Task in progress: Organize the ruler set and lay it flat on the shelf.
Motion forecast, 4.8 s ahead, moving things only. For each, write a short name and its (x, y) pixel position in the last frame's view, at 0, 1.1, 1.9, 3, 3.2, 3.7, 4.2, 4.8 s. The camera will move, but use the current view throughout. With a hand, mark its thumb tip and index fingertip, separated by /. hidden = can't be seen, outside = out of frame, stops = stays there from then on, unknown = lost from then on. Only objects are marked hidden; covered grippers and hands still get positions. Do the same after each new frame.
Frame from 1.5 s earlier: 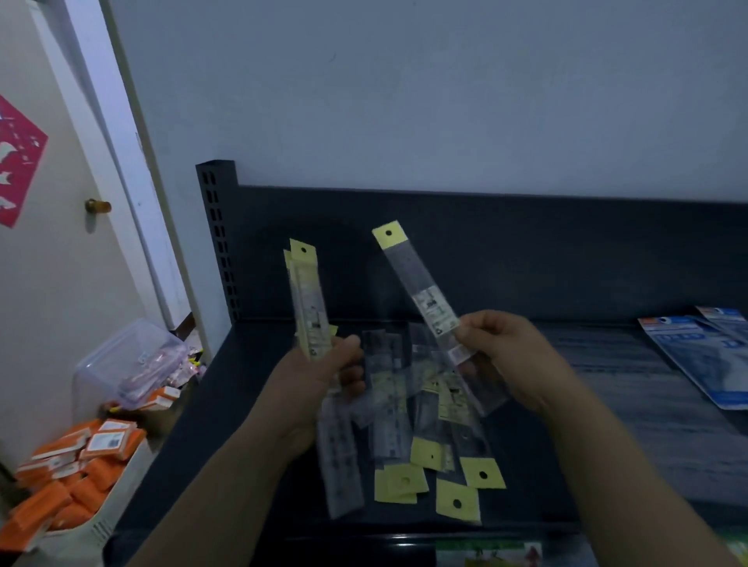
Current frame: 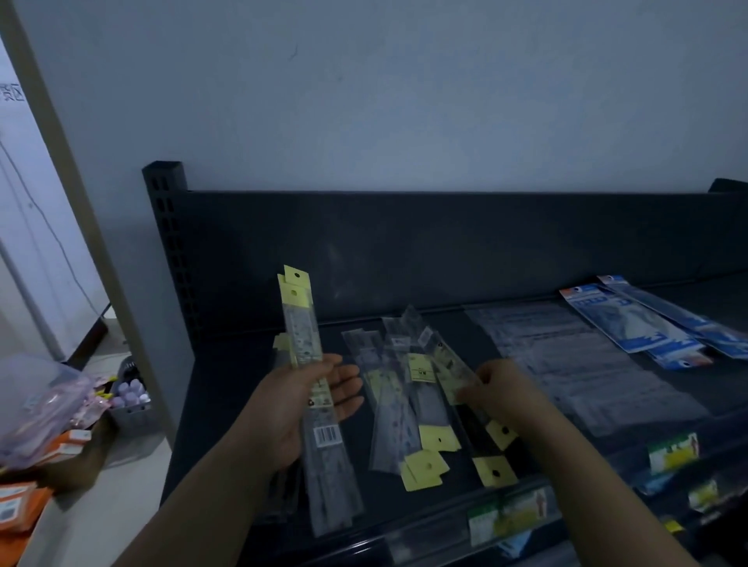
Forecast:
bundle of yellow-tagged rulers: (317, 400) (363, 405) (371, 402) (344, 408) (374, 404) (421, 383) (454, 337) (510, 319)
yellow-tagged clear ruler: (456, 376) (378, 375) hidden hidden hidden hidden hidden hidden
yellow-tagged clear ruler: (465, 415) (481, 401) (456, 356) (357, 364) (376, 363) (420, 341) (459, 301) (511, 291)
yellow-tagged ruler with white label: (425, 388) (425, 388) (425, 388) (431, 384) (473, 386) (489, 383) (532, 351) (603, 351)
yellow-tagged clear ruler: (422, 386) (422, 386) (422, 386) (428, 382) (469, 386) (483, 382) (551, 343) (619, 335)
left hand: (340, 364)/(350, 359) (397, 381)/(401, 371) (389, 359)/(408, 369) (368, 368)/(387, 370) (393, 352)/(412, 366) (434, 330)/(454, 340) (477, 295)/(488, 308) (545, 303)/(544, 305)
right hand: (466, 387)/(478, 398) (467, 394)/(477, 373) (445, 349)/(444, 348) (435, 382)/(416, 376) (455, 384)/(460, 370) (477, 389)/(491, 375) (538, 345)/(559, 359) (631, 351)/(628, 366)

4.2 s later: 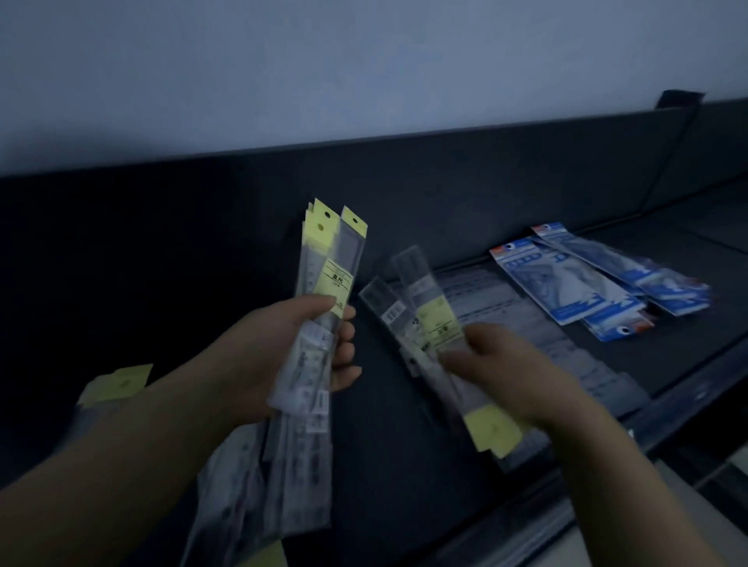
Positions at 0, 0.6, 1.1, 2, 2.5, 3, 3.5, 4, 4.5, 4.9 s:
bundle of yellow-tagged rulers: (311, 368) (398, 323) (453, 270) (511, 309) (557, 335) (540, 301) (481, 244) (486, 242) (491, 276) (538, 319)
yellow-tagged clear ruler: (323, 310) (404, 279) hidden hidden hidden hidden hidden hidden hidden hidden
yellow-tagged ruler with white label: (430, 360) (519, 347) (533, 257) (587, 256) (572, 299) hidden hidden hidden hidden hidden
yellow-tagged clear ruler: (452, 348) (538, 324) (653, 279) (643, 263) (603, 257) (558, 310) (506, 257) (510, 261) (556, 240) (550, 316)
left hand: (342, 301)/(361, 315) (444, 292)/(443, 296) (473, 240)/(483, 247) (530, 266)/(544, 275) (619, 300)/(606, 317) (552, 263)/(584, 276) (503, 217)/(508, 232) (518, 225)/(525, 244) (512, 248)/(526, 262) (588, 295)/(577, 325)
right hand: (438, 352)/(461, 372) (551, 347)/(551, 364) (632, 275)/(610, 274) (615, 260)/(610, 265) (580, 256)/(576, 269) (553, 293)/(584, 328) (565, 274)/(527, 291) (560, 294)/(549, 302) (624, 247)/(625, 246) (585, 240)/(582, 244)

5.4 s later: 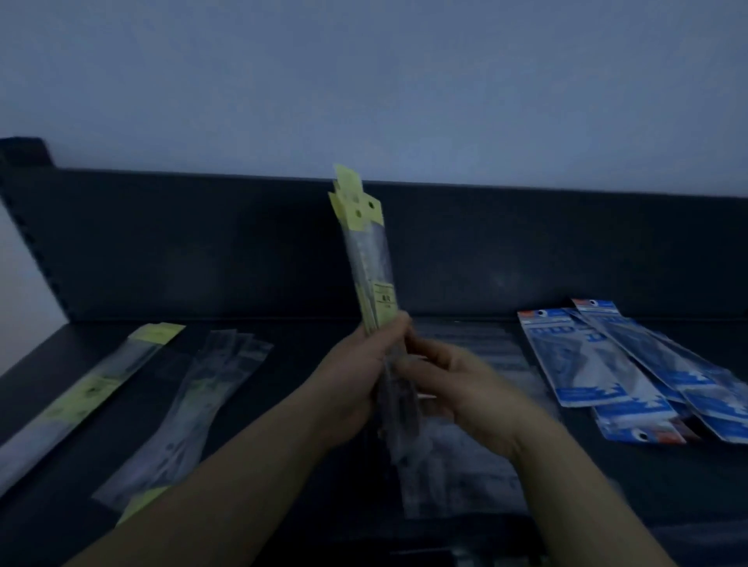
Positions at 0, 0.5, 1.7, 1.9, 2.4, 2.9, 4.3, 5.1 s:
bundle of yellow-tagged rulers: (380, 316) (315, 314) (470, 319) (472, 327) (491, 328) (466, 321) (209, 290) (264, 282)
small bunch of yellow-tagged rulers: (187, 421) (182, 429) (241, 429) (241, 429) (241, 429) (241, 429) (241, 429) (198, 383)
left hand: (411, 315)/(422, 327) (250, 403)/(202, 367) (434, 295)/(444, 290) (454, 274)/(451, 280) (491, 281)/(488, 284) (478, 282)/(476, 289) (202, 285)/(228, 279) (205, 395)/(203, 376)
right hand: (393, 359)/(382, 344) (318, 343)/(307, 355) (546, 377)/(576, 349) (545, 385)/(571, 368) (548, 388)/(590, 358) (537, 386)/(532, 372) (236, 356)/(227, 355) (290, 338)/(292, 313)

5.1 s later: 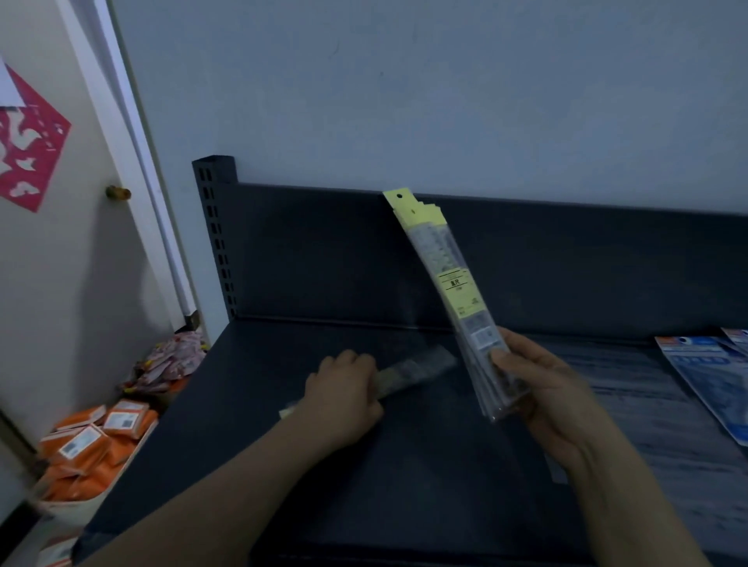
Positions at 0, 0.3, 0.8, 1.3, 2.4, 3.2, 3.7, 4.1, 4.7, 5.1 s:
bundle of yellow-tagged rulers: (456, 298) (423, 314) (374, 390) (390, 358) (398, 398) (395, 407) (398, 410) (401, 412) stops
small bunch of yellow-tagged rulers: (368, 386) (281, 352) (249, 357) stops
left hand: (376, 397)/(371, 379) (278, 354)/(269, 352) (318, 309)/(316, 309) (374, 361)/(367, 338) (399, 445)/(381, 375) (326, 440)/(323, 401) (293, 416)/(307, 388) (288, 415)/(298, 402) (434, 403)/(419, 358) (473, 394)/(438, 345)
right hand: (492, 355)/(477, 329) (465, 362)/(460, 333) (455, 403)/(430, 363) (435, 368)/(426, 347) (438, 442)/(459, 378) (469, 481)/(476, 409) (500, 483)/(485, 444) (496, 487)/(502, 449) (555, 441)/(574, 396) (600, 407)/(614, 369)

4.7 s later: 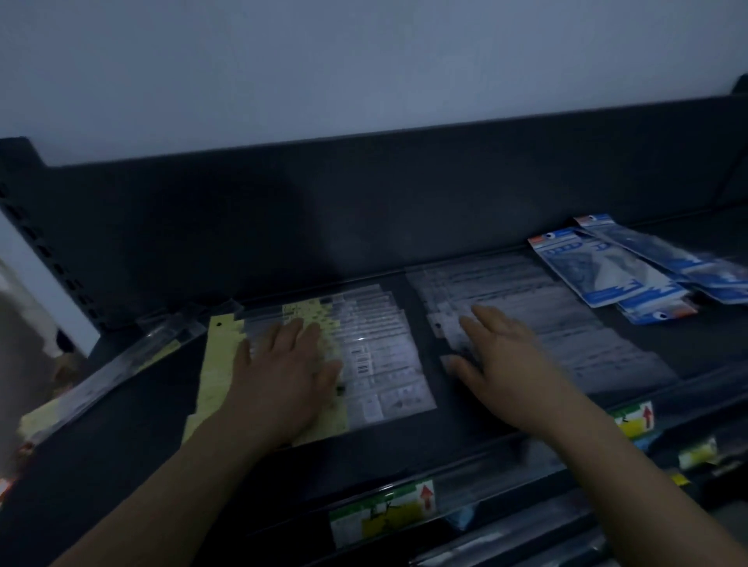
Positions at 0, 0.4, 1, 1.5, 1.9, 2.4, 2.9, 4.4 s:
small bunch of yellow-tagged rulers: (123, 372) (123, 372) (123, 372) (123, 372) (129, 372) (135, 320) (295, 301) (448, 357)
rulers in plain clear sleeves: (115, 372) (115, 372) (115, 372) (115, 372) (123, 367) (100, 308) (265, 306) (421, 342)
left hand: (334, 354)/(315, 315) (372, 334)/(334, 298) (395, 325)/(352, 297) (230, 321)/(227, 320) (131, 380)/(100, 385) (132, 320)/(123, 335) (275, 313)/(300, 322) (451, 355)/(459, 361)
right hand: (446, 352)/(459, 308) (481, 310)/(489, 275) (481, 313)/(493, 279) (370, 305)/(367, 273) (299, 327)/(302, 302) (276, 324)/(273, 305) (291, 337)/(298, 345) (472, 243)/(472, 252)

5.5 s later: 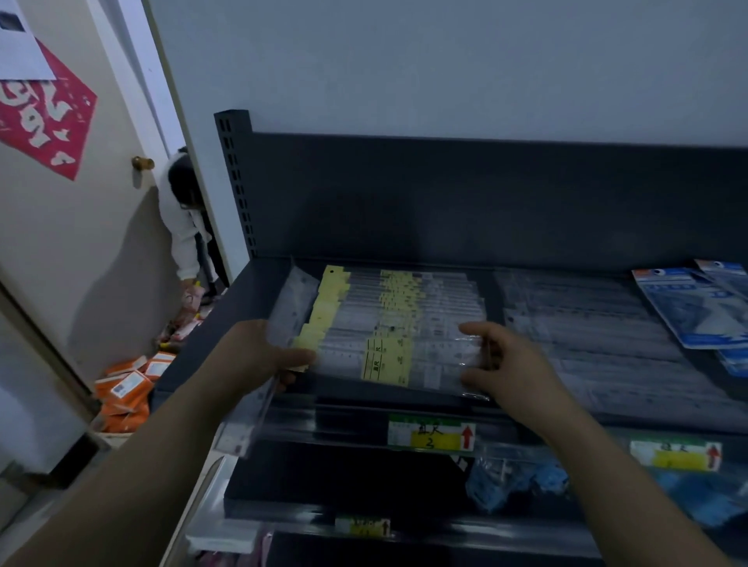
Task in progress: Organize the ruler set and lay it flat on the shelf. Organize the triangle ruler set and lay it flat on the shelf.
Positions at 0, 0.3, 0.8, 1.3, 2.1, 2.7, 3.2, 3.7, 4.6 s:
small bunch of yellow-tagged rulers: (388, 357) (388, 362) (388, 370) (392, 378) (392, 378) (392, 378) (392, 378) (392, 378) hidden
rulers in plain clear sleeves: (269, 357) (265, 352) (275, 349) (430, 324) (697, 299) (708, 391) (682, 381) (680, 383) hidden
blue triangle ruler set packs: (699, 310) (699, 310) (699, 310) (699, 310) (699, 310) (699, 310) (699, 310) (699, 310) (671, 330)
left hand: (314, 357)/(294, 358) (302, 349)/(286, 351) (304, 352)/(287, 361) (423, 297)/(446, 304) (635, 310)/(649, 297) (611, 375)/(592, 353) (595, 363)/(587, 347) (585, 364)/(556, 331) (742, 299)/(728, 314)
right hand: (461, 369)/(458, 326) (472, 356)/(469, 334) (468, 364)/(465, 349) (487, 343)/(481, 331) (660, 319)/(651, 330) (688, 394)/(662, 376) (665, 391)/(640, 364) (703, 383)/(672, 342) outside

